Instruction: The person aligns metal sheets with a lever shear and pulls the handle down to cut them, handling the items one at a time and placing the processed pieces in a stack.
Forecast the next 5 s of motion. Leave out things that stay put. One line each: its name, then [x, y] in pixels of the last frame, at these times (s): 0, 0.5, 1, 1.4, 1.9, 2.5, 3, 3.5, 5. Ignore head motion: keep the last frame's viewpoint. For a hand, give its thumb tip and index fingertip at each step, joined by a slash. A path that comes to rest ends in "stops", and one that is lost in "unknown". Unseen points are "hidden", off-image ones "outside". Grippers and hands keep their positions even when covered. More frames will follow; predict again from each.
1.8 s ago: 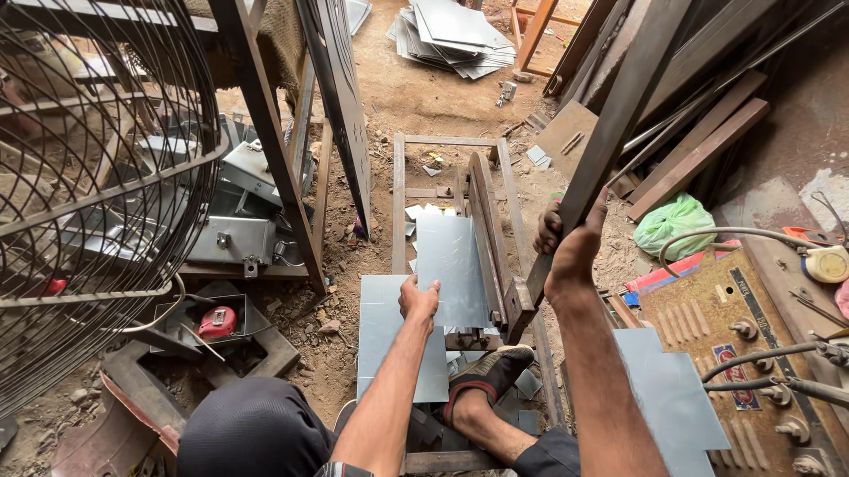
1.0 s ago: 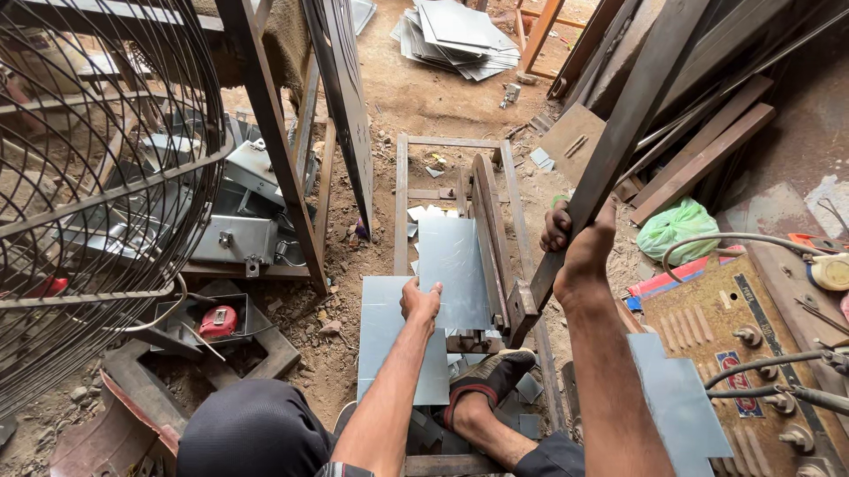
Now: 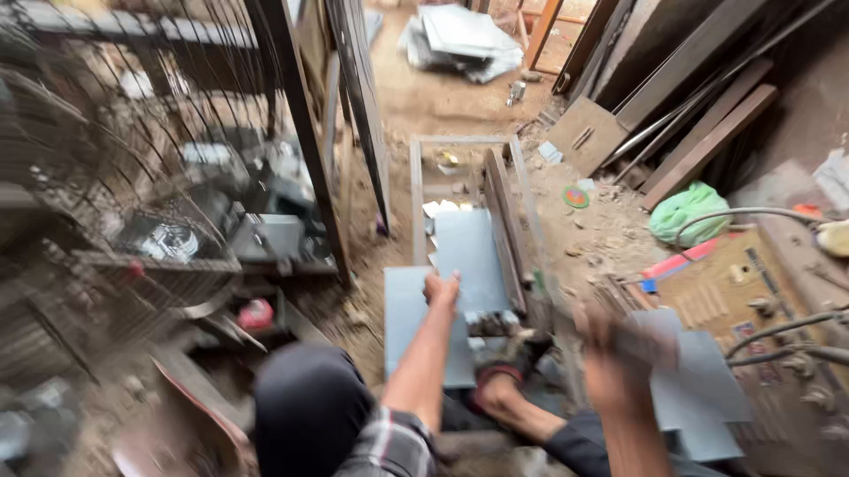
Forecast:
long steel shear lever handle: [650, 351] outside [641, 147] [606, 143] [604, 190] [598, 176] stops
galvanized metal sheet: [470, 260] [474, 268] [465, 273] [469, 277] [479, 279] [476, 281] [480, 279] [481, 277] [487, 272]
left hand: [453, 277]/[437, 274] [462, 283]/[436, 274] [445, 287]/[436, 284] [450, 292]/[447, 290] [459, 295]/[457, 296] [463, 299]/[459, 295] [468, 297]/[462, 294] [471, 294]/[466, 293] [473, 288]/[471, 288]
right hand: [633, 314]/[611, 305] [649, 418]/[612, 432] [640, 209]/[594, 227] [608, 233]/[564, 245] [583, 251]/[560, 254] [599, 236]/[570, 250] [608, 229]/[575, 248] stops

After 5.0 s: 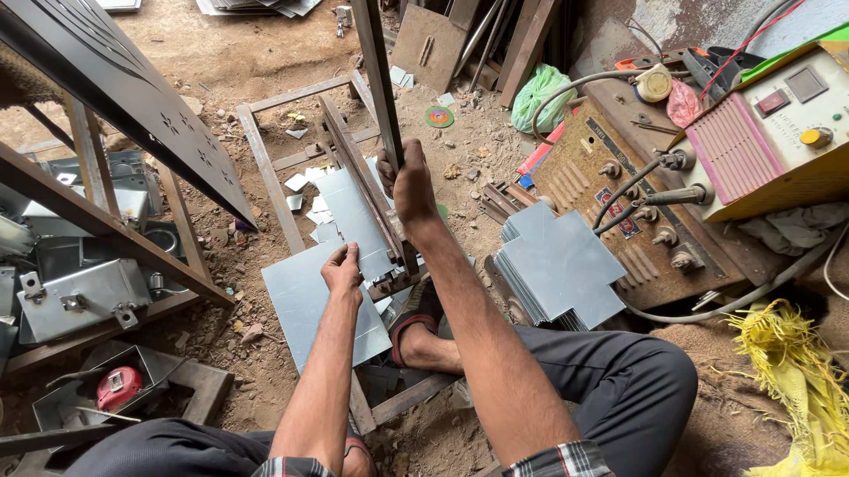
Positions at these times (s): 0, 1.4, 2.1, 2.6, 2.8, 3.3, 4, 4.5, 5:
long steel shear lever handle: [381, 90] [381, 89] [390, 86] [389, 75] [385, 69] [387, 69] stops
right hand: [410, 138]/[391, 169] [410, 139]/[391, 169] [413, 134]/[394, 173] [412, 133]/[392, 169] [405, 138]/[381, 168] [404, 137]/[389, 175] [405, 135]/[392, 178] [404, 131]/[390, 175] [407, 115]/[390, 155]

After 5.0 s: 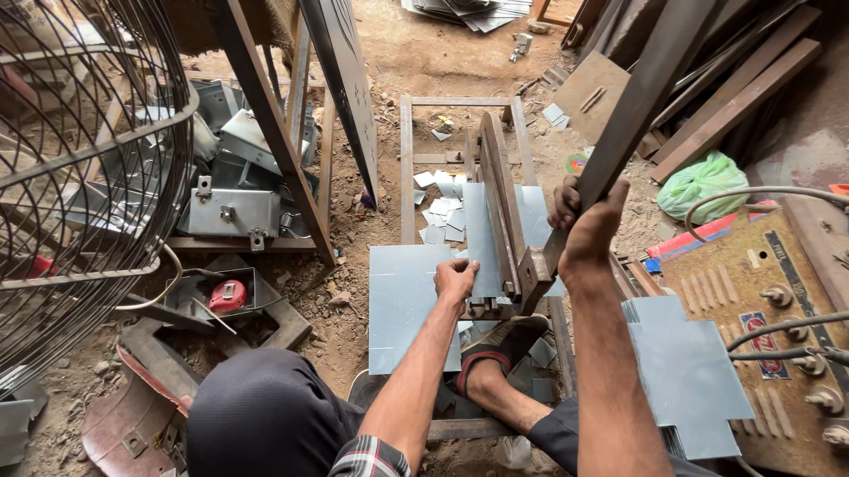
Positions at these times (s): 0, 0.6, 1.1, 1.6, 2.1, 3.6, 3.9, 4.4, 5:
long steel shear lever handle: [621, 126] [614, 121] [619, 115] [621, 119] [641, 103] [612, 81] [616, 96] [614, 101] [605, 101]
galvanized metal sheet: [492, 240] [491, 241] [492, 238] [493, 239] [502, 244] [485, 245] [455, 250] [445, 238] [442, 227]
left hand: [476, 263]/[468, 262] [474, 263]/[466, 261] [475, 263]/[465, 262] [475, 263]/[466, 262] [481, 266]/[466, 266] [449, 266]/[441, 275] [416, 253]/[409, 254] [422, 266]/[405, 256] [414, 256]/[393, 249]
right hand: [618, 171]/[578, 201] [610, 176]/[570, 201] [616, 170]/[573, 205] [621, 173]/[575, 208] [621, 148]/[592, 194] [614, 135]/[586, 157] [619, 143]/[592, 163] [627, 147]/[601, 162] [629, 147]/[583, 161]

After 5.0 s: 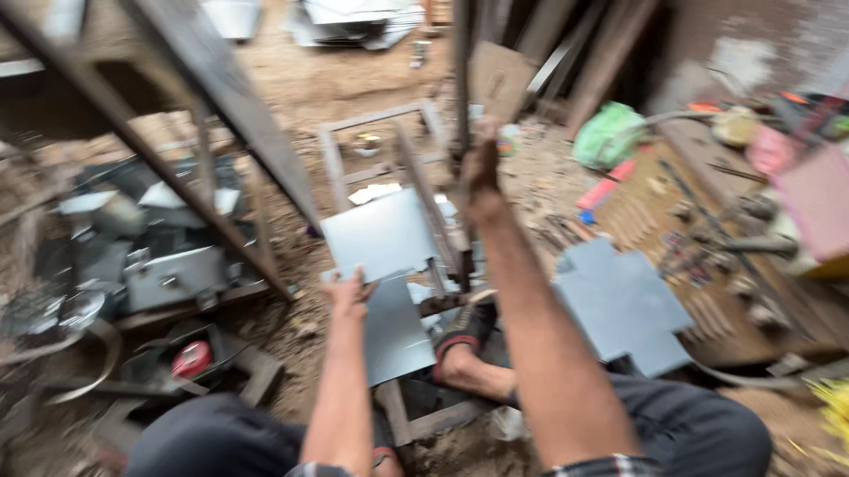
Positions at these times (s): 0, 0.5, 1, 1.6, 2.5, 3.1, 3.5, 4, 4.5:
long steel shear lever handle: [462, 86] [466, 69] [464, 81] [461, 83] [574, 361] [666, 369] [458, 63] [453, 77] [459, 78]
galvanized metal sheet: [379, 237] [372, 234] [373, 233] [370, 231] [373, 244] [378, 229] [387, 240] [431, 238] [437, 232]
left hand: [360, 271]/[340, 270] [346, 266]/[331, 265] [345, 263]/[336, 258] [342, 259]/[331, 255] [349, 275]/[340, 273] [340, 252]/[340, 249] [353, 268]/[348, 269] [419, 259]/[414, 257] [419, 256]/[417, 254]
right hand: [495, 120]/[462, 142] [485, 117]/[460, 144] [479, 117]/[460, 152] [476, 119]/[459, 152] [547, 302]/[533, 342] [556, 260]/[517, 290] [476, 115]/[461, 137] stops

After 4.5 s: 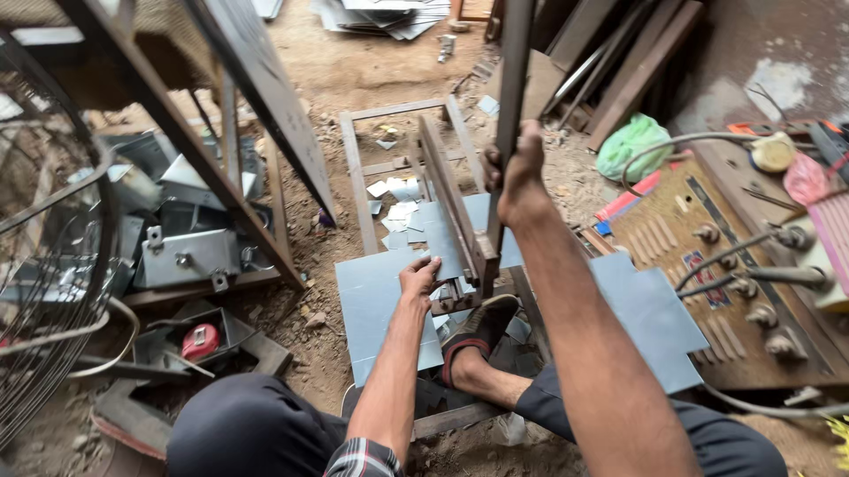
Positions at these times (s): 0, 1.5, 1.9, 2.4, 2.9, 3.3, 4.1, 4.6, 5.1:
long steel shear lever handle: [512, 86] [519, 97] [524, 93] [647, 430] [616, 476] [681, 156] [512, 61] [507, 62] [508, 75]
galvanized metal sheet: [458, 236] [467, 221] [470, 218] [479, 214] [478, 210] [478, 208] [437, 229] [412, 243] [415, 243]
left hand: [438, 258]/[435, 256] [432, 242]/[428, 242] [435, 242]/[425, 244] [445, 243]/[431, 251] [436, 243]/[424, 248] [439, 244]/[432, 246] [422, 265]/[420, 276] [399, 258]/[385, 255] [386, 251]/[392, 246]
right hand: [520, 123]/[503, 147] [521, 125]/[506, 163] [523, 124]/[510, 161] [588, 321]/[559, 347] [588, 358]/[561, 387] [587, 200]/[540, 237] [563, 116]/[505, 142] [560, 119]/[496, 135] [567, 120]/[504, 140]

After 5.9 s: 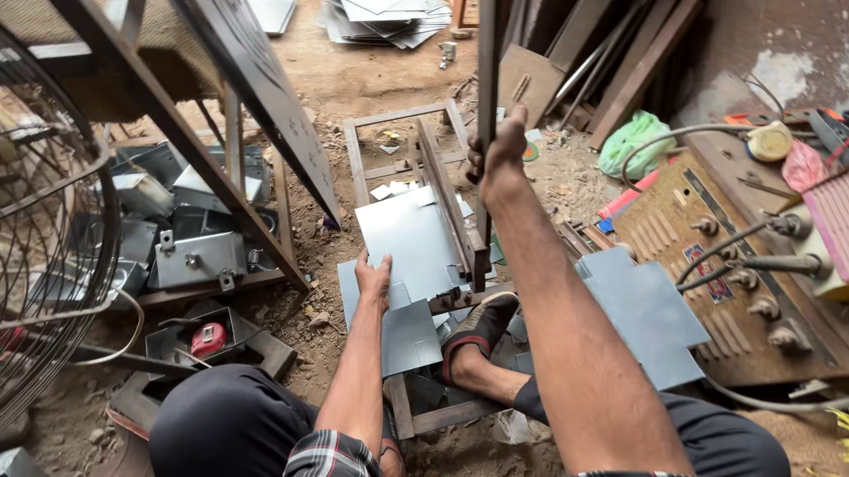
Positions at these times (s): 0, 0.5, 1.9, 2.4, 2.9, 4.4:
long steel shear lever handle: [488, 77] [493, 77] [490, 89] [499, 83] [593, 429] [487, 94]
galvanized metal sheet: [410, 245] [419, 249] [411, 239] [412, 240] [416, 245] [449, 248]
left hand: [388, 258]/[367, 249] [400, 254]/[381, 240] [395, 240]/[379, 229] [396, 242]/[380, 229] [403, 250]/[384, 241] [431, 264]/[427, 264]
right hand: [529, 108]/[487, 137] [528, 108]/[487, 140] [519, 113]/[483, 141] [510, 111]/[486, 143] [585, 300]/[554, 344] [515, 97]/[481, 139]

